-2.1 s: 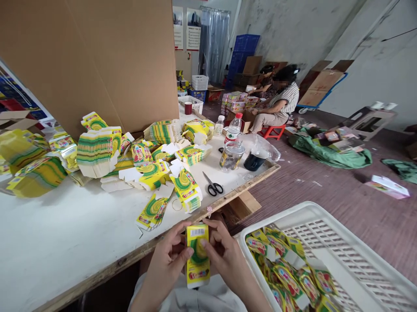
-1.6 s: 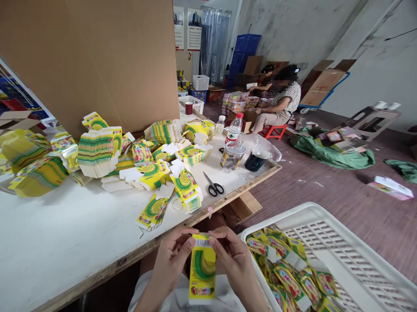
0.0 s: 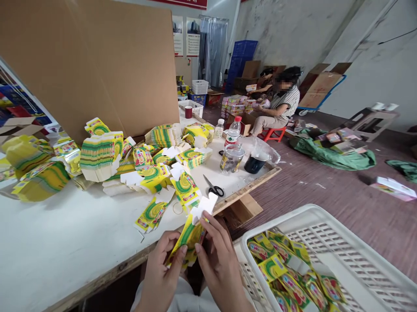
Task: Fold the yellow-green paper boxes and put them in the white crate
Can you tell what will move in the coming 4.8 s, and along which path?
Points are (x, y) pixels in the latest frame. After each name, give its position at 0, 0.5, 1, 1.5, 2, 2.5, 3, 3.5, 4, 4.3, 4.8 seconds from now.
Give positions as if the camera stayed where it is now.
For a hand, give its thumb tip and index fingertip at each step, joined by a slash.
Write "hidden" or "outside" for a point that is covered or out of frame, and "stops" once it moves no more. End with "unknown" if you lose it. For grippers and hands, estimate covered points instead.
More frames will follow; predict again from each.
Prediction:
yellow-green paper box: (189, 236) (202, 267) (195, 265) (199, 246) (204, 271) (201, 262) (199, 260) (198, 258) (197, 262) (200, 263) (288, 241)
left hand: (188, 245)/(186, 241) (199, 256)/(206, 244) (190, 240)/(196, 232) (192, 243)/(182, 220) (200, 266)/(196, 244) (196, 251)/(194, 231) (195, 251)/(196, 230) (195, 250)/(195, 229) (192, 250)/(192, 228) (195, 252)/(194, 230) (165, 216)/(160, 205)
right hand: (200, 246)/(196, 225) (201, 246)/(201, 242) (202, 239)/(202, 227) (206, 239)/(205, 224) (209, 238)/(208, 248) (210, 242)/(202, 233) (204, 247)/(200, 230) (205, 245)/(200, 230) (206, 239)/(199, 226) (206, 241)/(200, 231) (270, 227)/(269, 221)

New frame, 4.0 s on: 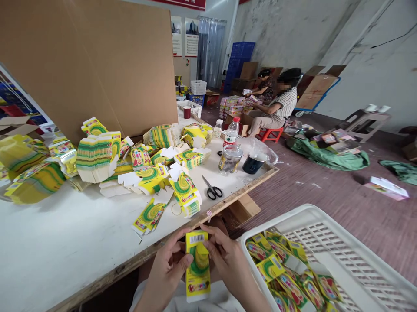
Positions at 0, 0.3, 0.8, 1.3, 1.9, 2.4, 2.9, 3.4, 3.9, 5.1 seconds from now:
yellow-green paper box: (197, 264) (200, 265) (289, 243) (276, 275) stops
yellow-green paper box: (149, 217) (149, 217) (149, 217) (155, 209) (180, 246) (194, 267) (190, 257) (189, 257) (191, 249) (196, 272)
left hand: (192, 252)/(192, 229) (195, 254)/(193, 232) (164, 217)/(159, 206) (150, 214)/(145, 207) (176, 239)/(174, 236) (191, 259)/(206, 251) (188, 241)/(193, 233) (188, 241)/(188, 229) (184, 245)/(169, 218) (189, 261)/(189, 241)
right hand: (206, 240)/(199, 227) (206, 242)/(199, 232) (270, 228)/(270, 222) (235, 227)/(231, 225) (193, 248)/(192, 224) (201, 245)/(198, 247) (204, 242)/(203, 225) (199, 242)/(194, 243) (201, 243)/(202, 237) (203, 242)/(200, 252)

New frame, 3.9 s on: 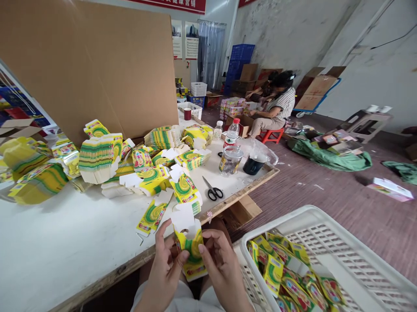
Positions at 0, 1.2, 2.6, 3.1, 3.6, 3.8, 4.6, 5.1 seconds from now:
yellow-green paper box: (191, 249) (196, 272) (202, 266) (238, 251) (285, 284) stops
yellow-green paper box: (152, 217) (152, 217) (152, 217) (152, 217) (157, 215) (149, 214) (207, 274) (207, 249)
left hand: (185, 245)/(169, 219) (190, 261)/(189, 242) (201, 256)/(201, 234) (189, 232)/(186, 214) (153, 216)/(148, 210) (147, 214)/(143, 208) (206, 258)/(214, 253) (201, 244)/(194, 228)
right hand: (201, 244)/(202, 237) (203, 243)/(200, 252) (210, 241)/(205, 235) (245, 234)/(240, 233) (231, 232)/(228, 231) (213, 240)/(207, 235) (207, 249)/(206, 243) (209, 243)/(206, 243)

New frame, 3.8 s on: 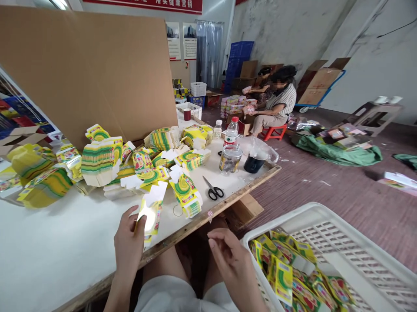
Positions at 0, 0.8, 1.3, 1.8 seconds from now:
yellow-green paper box: (150, 215) (203, 272) (204, 248) (219, 283)
left hand: (148, 215)/(144, 209) (204, 257)/(213, 252) (201, 243)/(194, 228) (213, 278)/(205, 244)
right hand: (212, 239)/(207, 235) (206, 248)/(205, 242) (209, 243)/(206, 242) (222, 247)/(219, 254)

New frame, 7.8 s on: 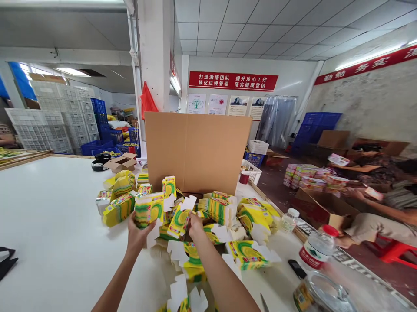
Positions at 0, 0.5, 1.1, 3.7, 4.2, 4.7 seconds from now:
thick stack of flat yellow-green boxes: (150, 211) (115, 257) (122, 263) stops
small bunch of flat yellow-green boxes: (180, 219) (179, 218) (188, 249) outside outside outside
left hand: (149, 218)/(133, 211) (117, 263)/(98, 255) (155, 255)/(155, 241) (186, 210)/(189, 208) outside outside
right hand: (184, 203)/(186, 201) (180, 208)/(182, 206) (201, 241)/(201, 246) (263, 304)/(260, 309) outside outside

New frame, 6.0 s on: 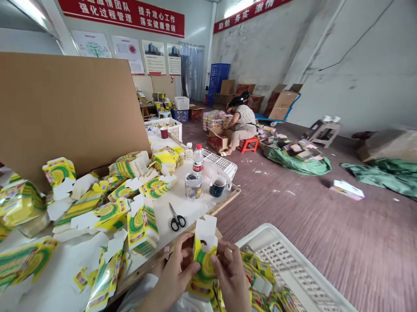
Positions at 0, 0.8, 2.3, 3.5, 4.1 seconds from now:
yellow-green paper box: (204, 263) (164, 288) (211, 310) stops
yellow-green paper box: (108, 272) (108, 272) (116, 277) outside (157, 294)
left hand: (200, 261)/(197, 234) (160, 283)/(168, 258) (101, 285)/(102, 276) (145, 303)/(150, 278) (151, 290)/(158, 267)
right hand: (213, 255)/(213, 245) (172, 273)/(169, 257) (126, 286)/(116, 266) (160, 285)/(157, 285) (163, 282)/(164, 263)

